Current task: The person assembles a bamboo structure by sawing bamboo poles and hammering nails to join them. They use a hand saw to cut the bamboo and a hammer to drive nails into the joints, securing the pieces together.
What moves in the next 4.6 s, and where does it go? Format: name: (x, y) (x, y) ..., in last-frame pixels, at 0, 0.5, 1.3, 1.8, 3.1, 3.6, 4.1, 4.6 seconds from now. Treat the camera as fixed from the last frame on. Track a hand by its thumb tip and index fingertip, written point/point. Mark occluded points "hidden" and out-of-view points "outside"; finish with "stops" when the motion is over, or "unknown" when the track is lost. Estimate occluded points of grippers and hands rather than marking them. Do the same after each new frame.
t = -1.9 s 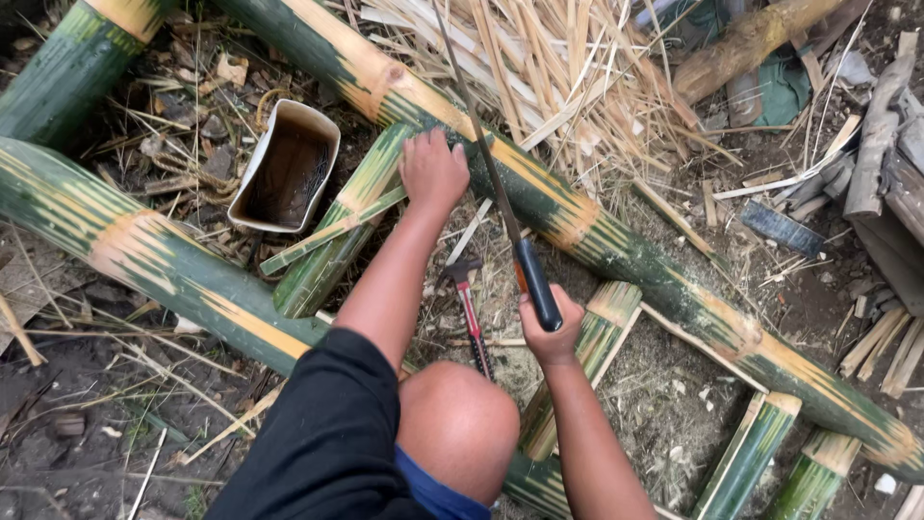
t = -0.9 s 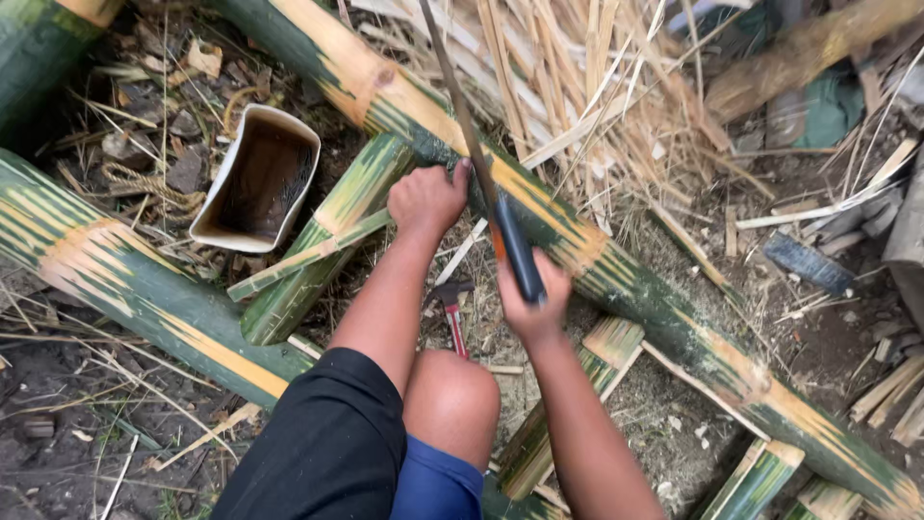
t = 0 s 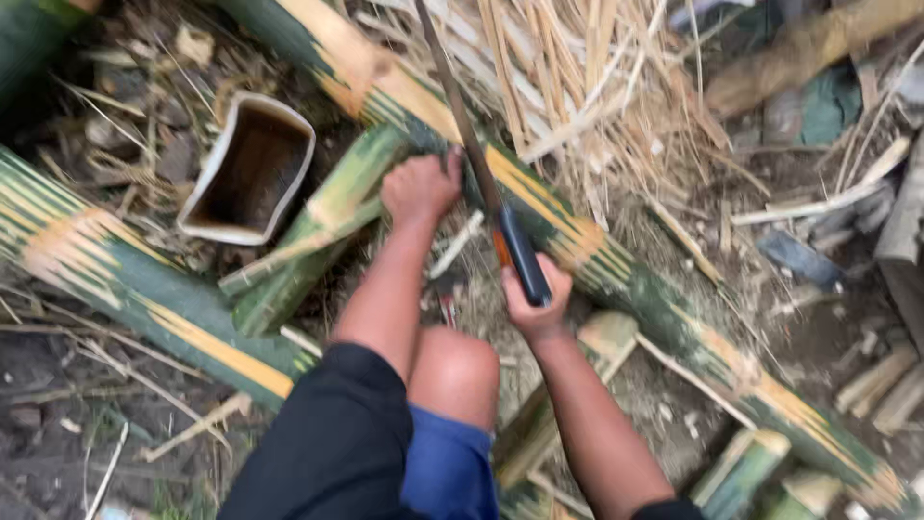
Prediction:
hand saw with orange and black handle: (474, 152) (472, 114) (458, 225) (435, 220) (507, 222) (518, 267) (517, 275) (512, 249)
thin green bamboo strip: (335, 234) (341, 228) (374, 207) (374, 207) (426, 185) (425, 192) (424, 195) (422, 176)
left hand: (460, 148)/(436, 175) (465, 147)/(444, 176) (312, 144)/(341, 150) (317, 133)/(348, 145) (474, 157)/(450, 179) (478, 154)/(460, 176) (476, 164)/(458, 185) (466, 147)/(448, 171)
right hand: (515, 283)/(523, 289) (509, 248)/(517, 255) (498, 363)/(502, 359) (482, 360)/(482, 355) (531, 337)/(530, 336) (541, 384)/(544, 384) (549, 392)/(549, 395) (543, 374)/(543, 360)

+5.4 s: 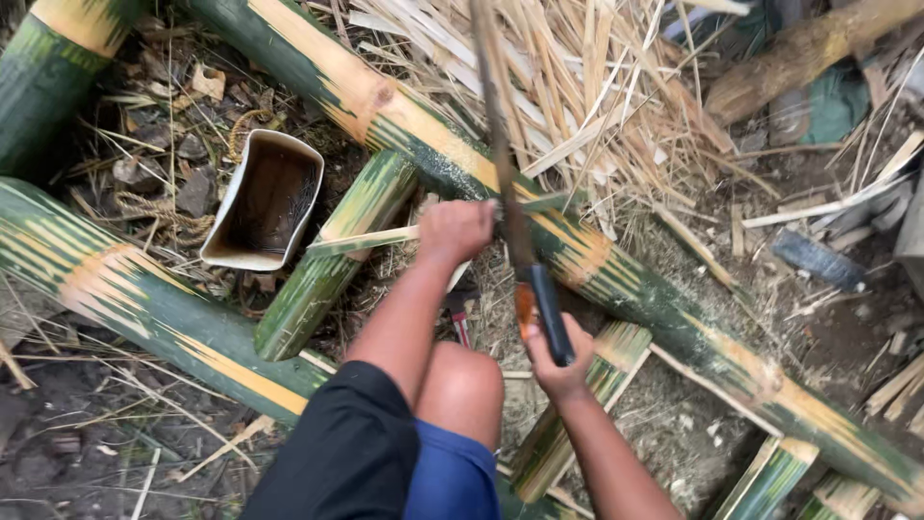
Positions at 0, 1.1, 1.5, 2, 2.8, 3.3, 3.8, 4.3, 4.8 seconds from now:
hand saw with orange and black handle: (508, 188) (549, 310) (531, 187) (677, 178) (615, 181) stops
thin green bamboo strip: (445, 225) (461, 207) (455, 210) (471, 240) (276, 292) (290, 311) (290, 311) (256, 315) (248, 315)
red-handled claw hammer: (462, 329) (462, 329) (462, 329) (462, 329) (461, 380) (498, 367) (426, 340) (424, 304) (421, 305)
left hand: (490, 198)/(472, 222) (502, 189)/(474, 206) (503, 193)/(477, 210) (499, 248)/(490, 264) (242, 313)/(258, 300) (309, 298)/(319, 286) (319, 197)/(324, 196) (329, 230)/(327, 217) (333, 239)/(328, 223)
right hand: (524, 312)/(527, 315) (578, 438)/(583, 432) (557, 310)/(558, 313) (710, 311)/(734, 280) (431, 329)/(440, 300) (494, 393)/(511, 389) (426, 380)/(427, 377) (423, 335)/(427, 345) (417, 337)/(424, 340)

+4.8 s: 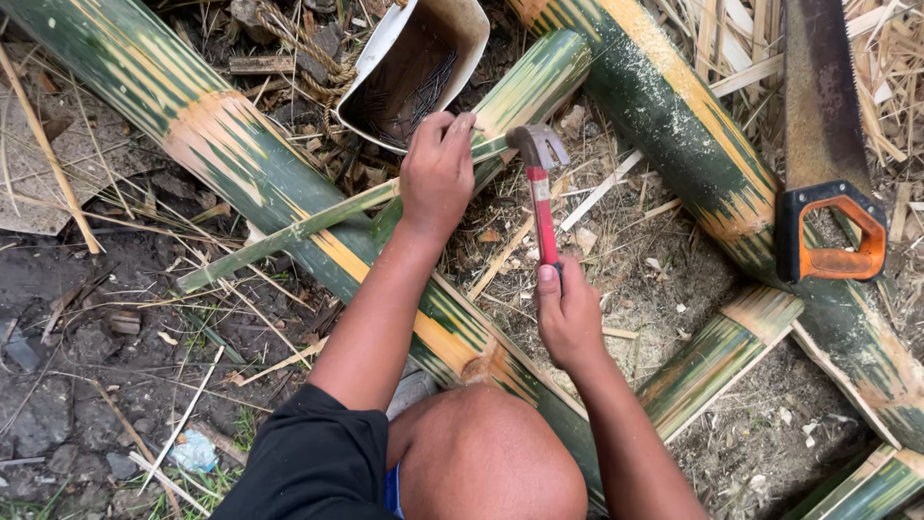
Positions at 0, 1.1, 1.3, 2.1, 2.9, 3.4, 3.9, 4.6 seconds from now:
thin green bamboo strip: (354, 207) (349, 213) (349, 215) (347, 215) (347, 227) (396, 219) (402, 208) (412, 208)
red-handled claw hammer: (546, 231) (549, 251) (536, 242) (542, 242) (559, 281) (588, 271) (569, 290) (545, 283)
left hand: (467, 136)/(469, 114) (481, 161)/(482, 151) (483, 159)/(480, 150) (473, 169)/(475, 138) (419, 201)/(421, 182) (450, 198)/(460, 171) (470, 164)/(467, 134) (417, 120)/(419, 118)
right hand: (542, 266)/(540, 270) (540, 287)/(531, 291) (534, 290)/(531, 296) (536, 280)/(523, 294) (553, 326)/(559, 326) (577, 320)/(601, 312) (566, 338)/(581, 326) (539, 335)/(541, 327)

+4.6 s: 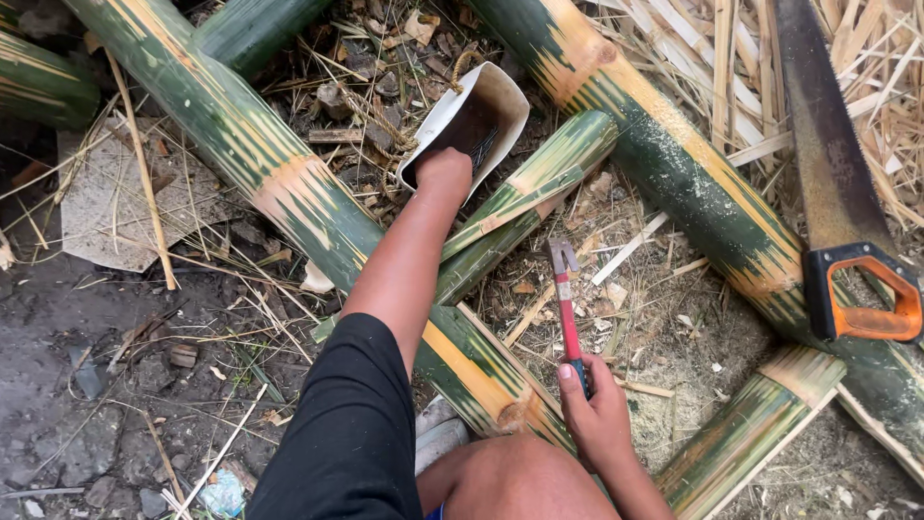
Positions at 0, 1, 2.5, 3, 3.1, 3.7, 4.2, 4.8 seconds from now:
thin green bamboo strip: (445, 250) (454, 252) (461, 224) (487, 209) (468, 209) (463, 207) (494, 199) (494, 199)
red-handled claw hammer: (569, 324) (461, 343) (459, 330) (464, 326) (490, 343) (480, 309) (527, 273) (546, 276)
left hand: (456, 173)/(457, 172) (343, 308)/(335, 296) (381, 290)/(353, 269) (376, 290)/(353, 270) (378, 290)/(361, 274) (372, 284)/(355, 258) (469, 143)/(473, 134) (462, 139)/(469, 135)
right hand: (563, 370)/(565, 364) (477, 381)/(487, 376) (469, 377)/(483, 377) (469, 367)/(485, 365) (483, 392)/(490, 387) (494, 353)/(505, 360) (525, 320)/(529, 342) (543, 319)/(542, 334)

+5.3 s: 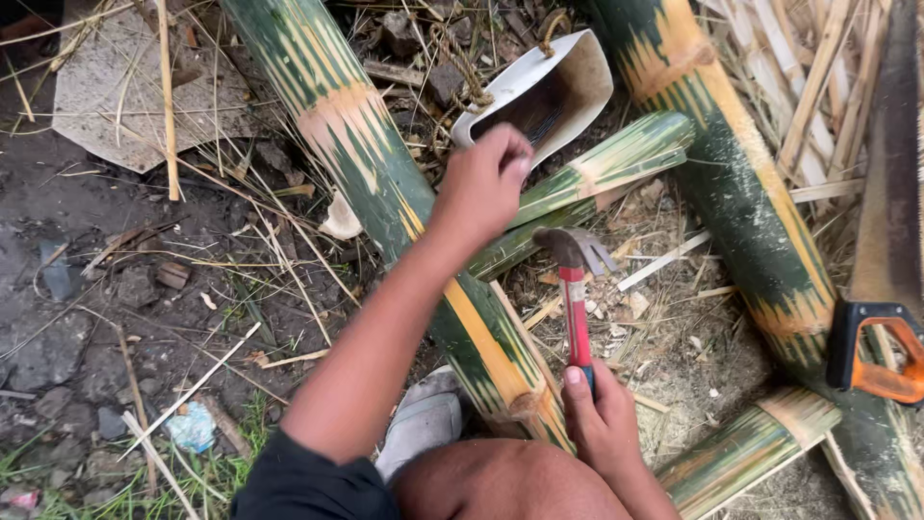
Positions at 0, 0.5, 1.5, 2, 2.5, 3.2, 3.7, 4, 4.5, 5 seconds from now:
thin green bamboo strip: (549, 199) (515, 242) (499, 239) (499, 242) (497, 239) (493, 240) (502, 246) (502, 246) (468, 247) (407, 279)
red-handled claw hammer: (576, 321) (515, 328) (519, 321) (521, 323) (563, 342) (573, 321) (599, 329) (613, 328) (596, 327) (509, 326)
left hand: (521, 163)/(522, 156) (442, 251)/(440, 240) (446, 263)/(449, 255) (449, 271)/(449, 262) (449, 271)/(448, 262) (440, 255)/(449, 232) (543, 132)/(546, 128) (549, 135)/(544, 128) (501, 239)/(510, 215) (424, 260)/(431, 240)
right hand: (570, 369)/(564, 386) (527, 377)/(530, 378) (524, 366)/(532, 379) (531, 370)/(538, 377) (550, 386)/(550, 382) (571, 364)/(578, 376) (599, 365)/(589, 386) (610, 363)/(598, 381) (587, 373)/(581, 393) (516, 370)/(525, 372)

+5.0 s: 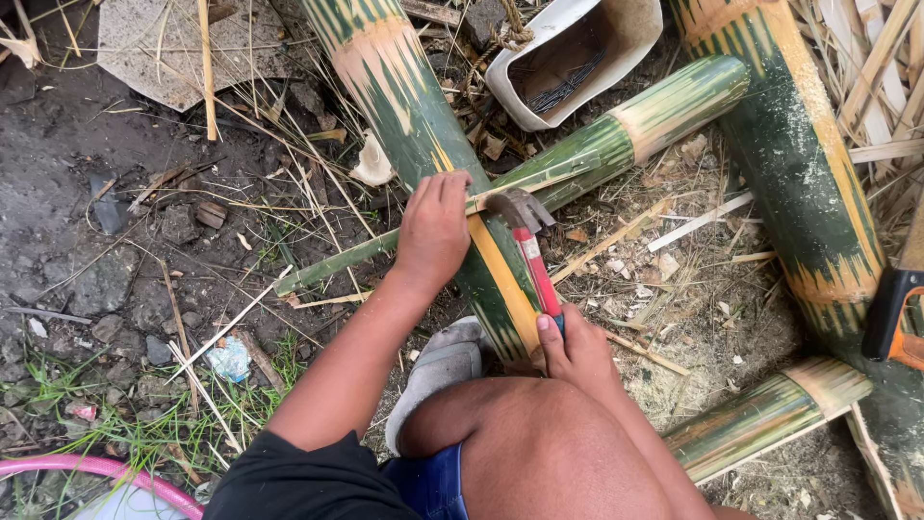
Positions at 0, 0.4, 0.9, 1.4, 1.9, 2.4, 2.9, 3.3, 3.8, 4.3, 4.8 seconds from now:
thin green bamboo strip: (440, 221) (437, 223) (442, 219) (440, 219) (441, 219) (439, 218) (441, 219) (438, 220) (436, 227) (433, 228) (447, 197)
red-handled claw hammer: (540, 276) (540, 275) (542, 274) (545, 268) (545, 267) (542, 276) (538, 273) (539, 265) (538, 280) (572, 277) (639, 295)
small metal nail: hidden (459, 195) (460, 198) (469, 199) (477, 201) (476, 204) (476, 205) hidden hidden hidden hidden
left hand: (458, 202)/(466, 180) (465, 193)/(469, 183) (463, 195)/(470, 182) (471, 201)/(475, 193) (470, 204)/(478, 195) (477, 208)/(479, 194) (476, 213)/(476, 200) (464, 226)/(449, 191) (446, 228)/(447, 223) (449, 228)/(446, 218) (472, 202)/(473, 187)
right hand: (544, 318)/(553, 323) (546, 316)/(556, 324) (546, 315)/(553, 321) (549, 311)/(551, 316) (550, 309)/(549, 307) (548, 318)/(549, 320) (546, 320)/(560, 326) (544, 307)/(560, 316) (549, 327)/(558, 322) (569, 311)/(570, 317) (626, 323)/(611, 344)

